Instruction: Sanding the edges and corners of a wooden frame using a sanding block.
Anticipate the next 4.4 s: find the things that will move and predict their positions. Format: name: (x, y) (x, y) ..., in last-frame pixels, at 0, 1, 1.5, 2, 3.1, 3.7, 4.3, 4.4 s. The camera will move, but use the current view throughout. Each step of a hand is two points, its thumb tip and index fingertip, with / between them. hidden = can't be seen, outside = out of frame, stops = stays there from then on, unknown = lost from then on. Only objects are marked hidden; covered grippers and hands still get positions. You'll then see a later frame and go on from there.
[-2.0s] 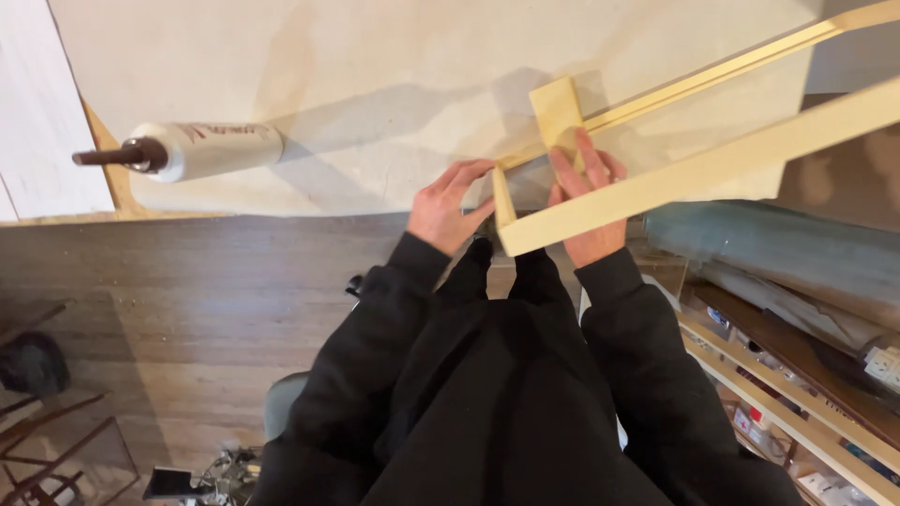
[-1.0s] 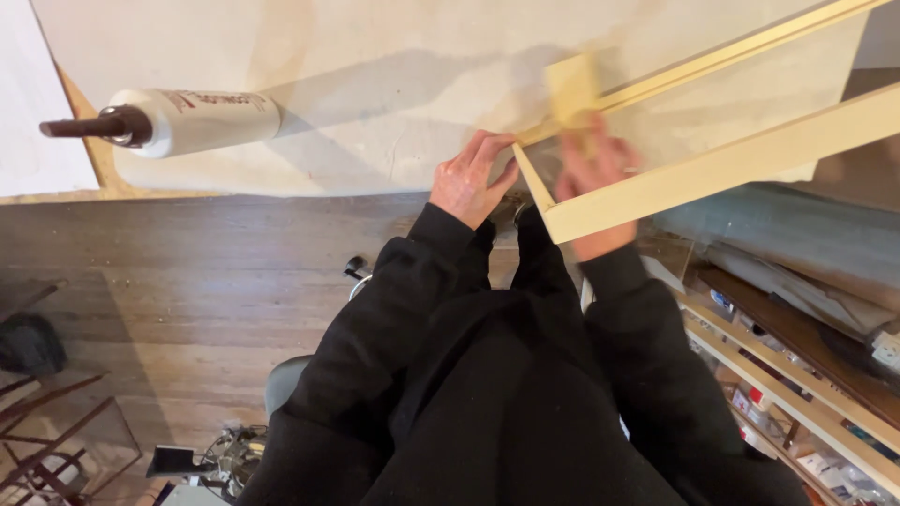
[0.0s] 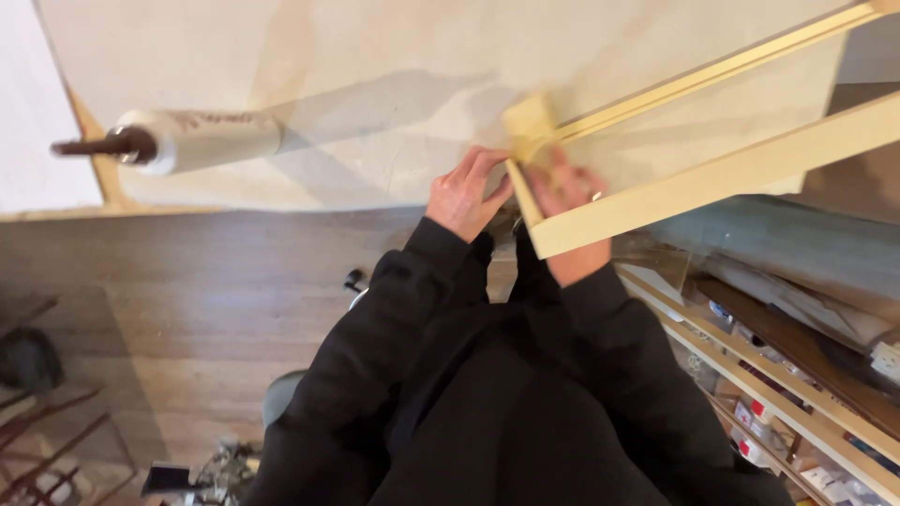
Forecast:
rectangular wooden frame: (710, 115) (708, 111) (711, 113) (699, 113) (700, 121) (693, 126) (680, 132) (685, 122)
sanding block: (550, 166) (549, 174) (656, 135) (617, 161) (777, 106) (769, 126) (767, 104) (850, 73)
right hand: (553, 206)/(542, 166) (548, 208)/(537, 169) (623, 184)/(623, 149) (613, 180)/(606, 148) (740, 135)/(748, 95) (751, 139)/(752, 114) (769, 121)/(767, 82) (824, 98)/(820, 60)

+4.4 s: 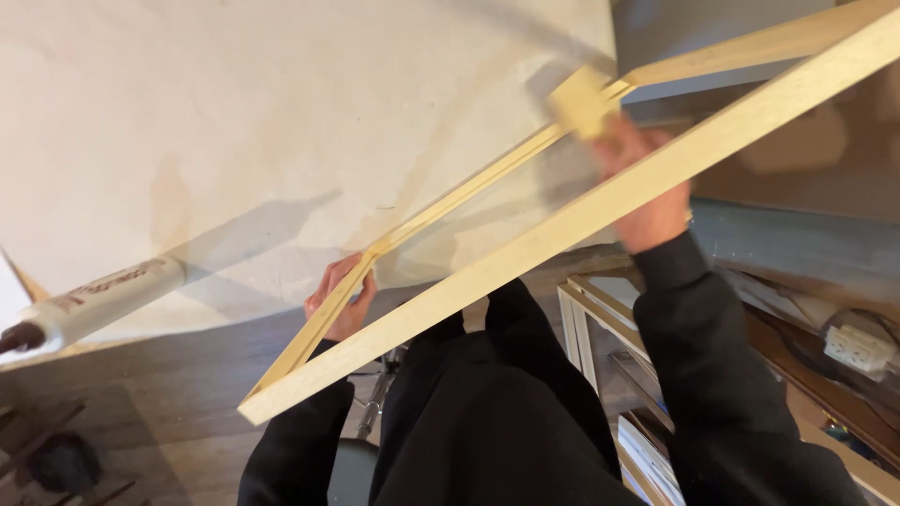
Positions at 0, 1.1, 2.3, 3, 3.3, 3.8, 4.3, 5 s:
rectangular wooden frame: (513, 197) (509, 200) (408, 118) (405, 116) (403, 116) (405, 116) (398, 107) (391, 114)
sanding block: (619, 143) (646, 137) (625, 106) (635, 129) (608, 130) (637, 122) (573, 162) (588, 148)
left hand: (365, 272)/(356, 258) (366, 271)/(357, 259) (358, 264)/(352, 253) (354, 260)/(345, 247) (356, 261)/(344, 246) (355, 264)/(345, 249) (356, 257)/(347, 243) (351, 255)/(340, 241)
right hand: (606, 166)/(592, 137) (626, 138)/(625, 115) (610, 140)/(598, 105) (624, 157)/(610, 125) (601, 162)/(588, 129) (620, 160)/(605, 125) (575, 185)/(553, 153) (581, 179)/(560, 153)

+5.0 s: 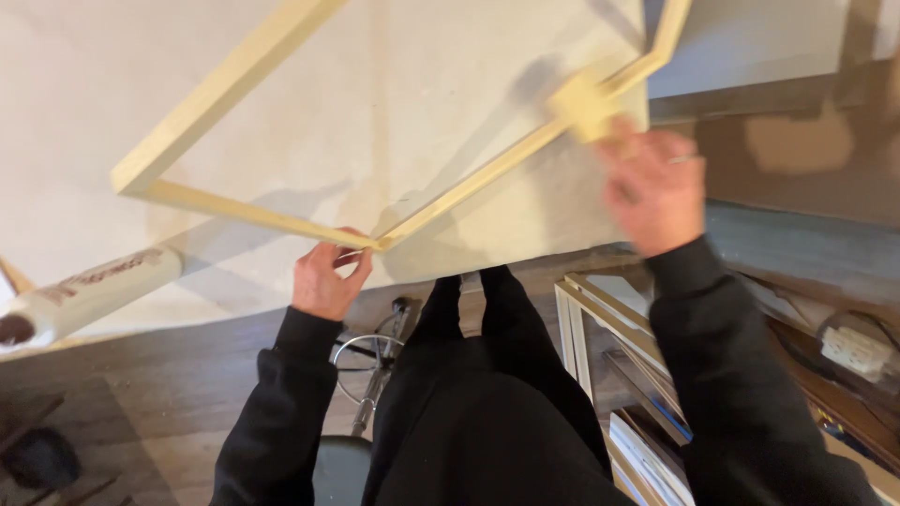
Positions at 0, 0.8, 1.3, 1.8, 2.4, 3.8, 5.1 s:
rectangular wooden frame: (415, 105) (415, 118) (409, 121) (410, 122) (407, 119) (414, 131) (413, 140)
sanding block: (622, 148) (581, 145) (524, 202) (557, 152) (514, 200) (453, 212) (413, 236)
right hand: (611, 179)/(592, 152) (568, 192)/(555, 156) (523, 229)/(504, 198) (545, 203)/(532, 170) (511, 239)/(491, 206) (452, 260)/(437, 233) (417, 280)/(404, 256)

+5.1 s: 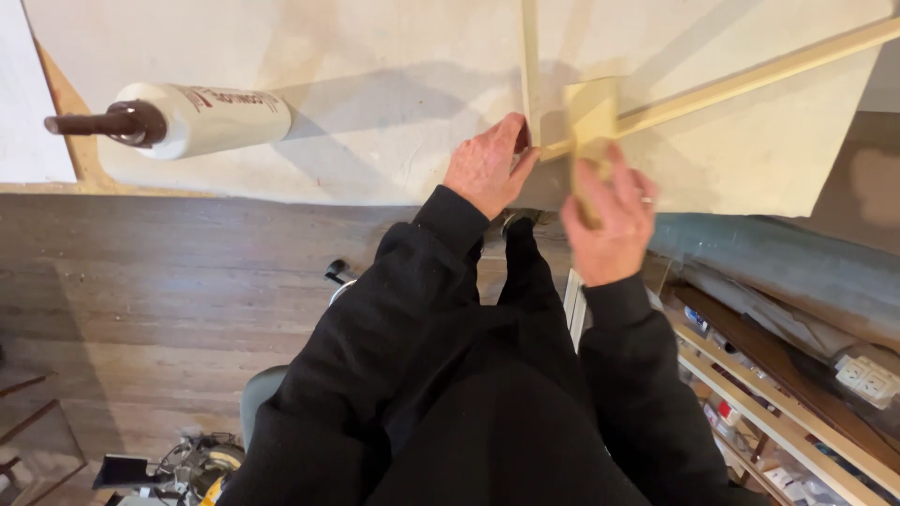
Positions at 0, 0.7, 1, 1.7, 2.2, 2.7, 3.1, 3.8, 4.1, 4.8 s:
rectangular wooden frame: (675, 28) (680, 26) (669, 30) outside outside outside outside outside outside outside
sanding block: (593, 152) (572, 165) (592, 155) (762, 262) (763, 296) outside outside (882, 89) (811, 117) (775, 149)
left hand: (534, 153)/(517, 141) (537, 153)/(519, 141) (534, 152)/(516, 140) (562, 167)/(562, 140) (545, 209)/(543, 189) (577, 199)/(574, 184) (680, 237)/(679, 205) (825, 87)/(814, 45) (691, 205)/(675, 177) (709, 196)/(698, 171)
right hand: (573, 204)/(577, 172) (569, 210)/(566, 176) (580, 202)/(582, 172) (744, 277)/(779, 259) (751, 303)/(793, 282) outside outside outside (769, 159)/(795, 96) (752, 147)/(764, 102)

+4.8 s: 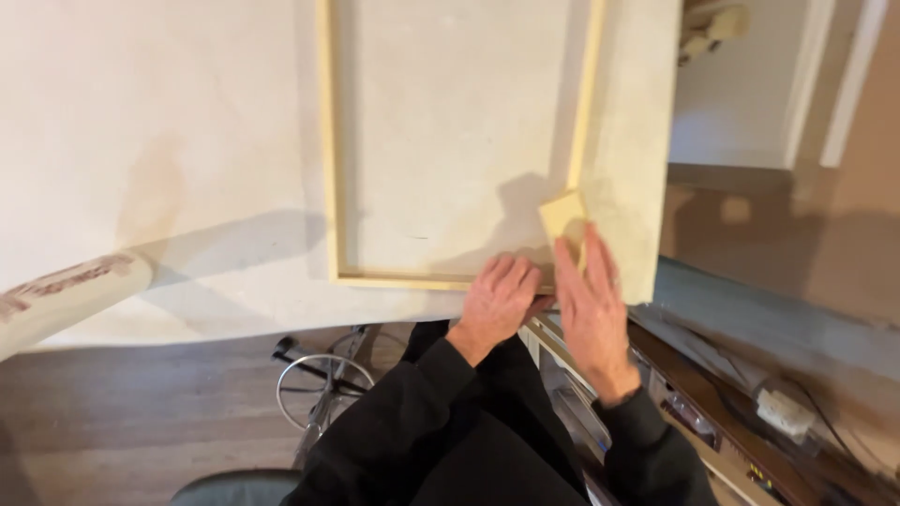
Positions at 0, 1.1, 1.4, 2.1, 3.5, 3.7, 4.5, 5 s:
sanding block: (579, 264) (584, 251) (613, 33) (583, 255) (631, 58) (580, 266) (615, 53) (610, 54)
right hand: (564, 261)/(561, 226) (567, 250)/(569, 211) (585, 91)/(598, 33) (569, 255)/(568, 218) (596, 113)/(596, 65) (567, 268)/(563, 231) (589, 104)/(593, 47) (581, 101)/(593, 44)

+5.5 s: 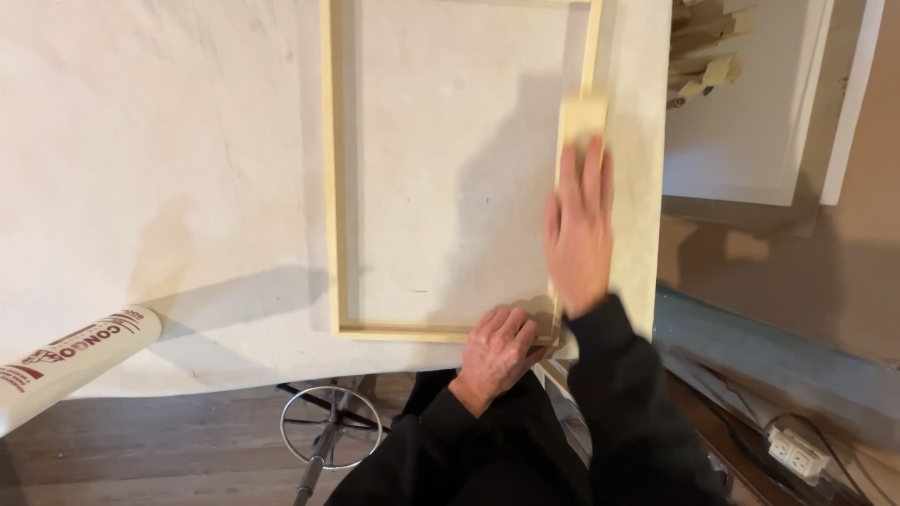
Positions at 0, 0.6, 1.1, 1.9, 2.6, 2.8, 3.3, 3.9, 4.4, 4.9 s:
sanding block: (581, 180) (596, 124) (586, 201) (570, 293) (588, 208) (593, 151) (608, 117) (602, 147) (609, 107) (610, 94)
right hand: (561, 177)/(574, 123) (568, 156)/(583, 105) (565, 189)/(581, 139) (549, 304)/(556, 263) (570, 240)/(574, 193) (574, 189)/(579, 132) (580, 151)/(580, 103) (580, 185)/(589, 131) (577, 139)/(590, 82) (576, 131)/(590, 72)

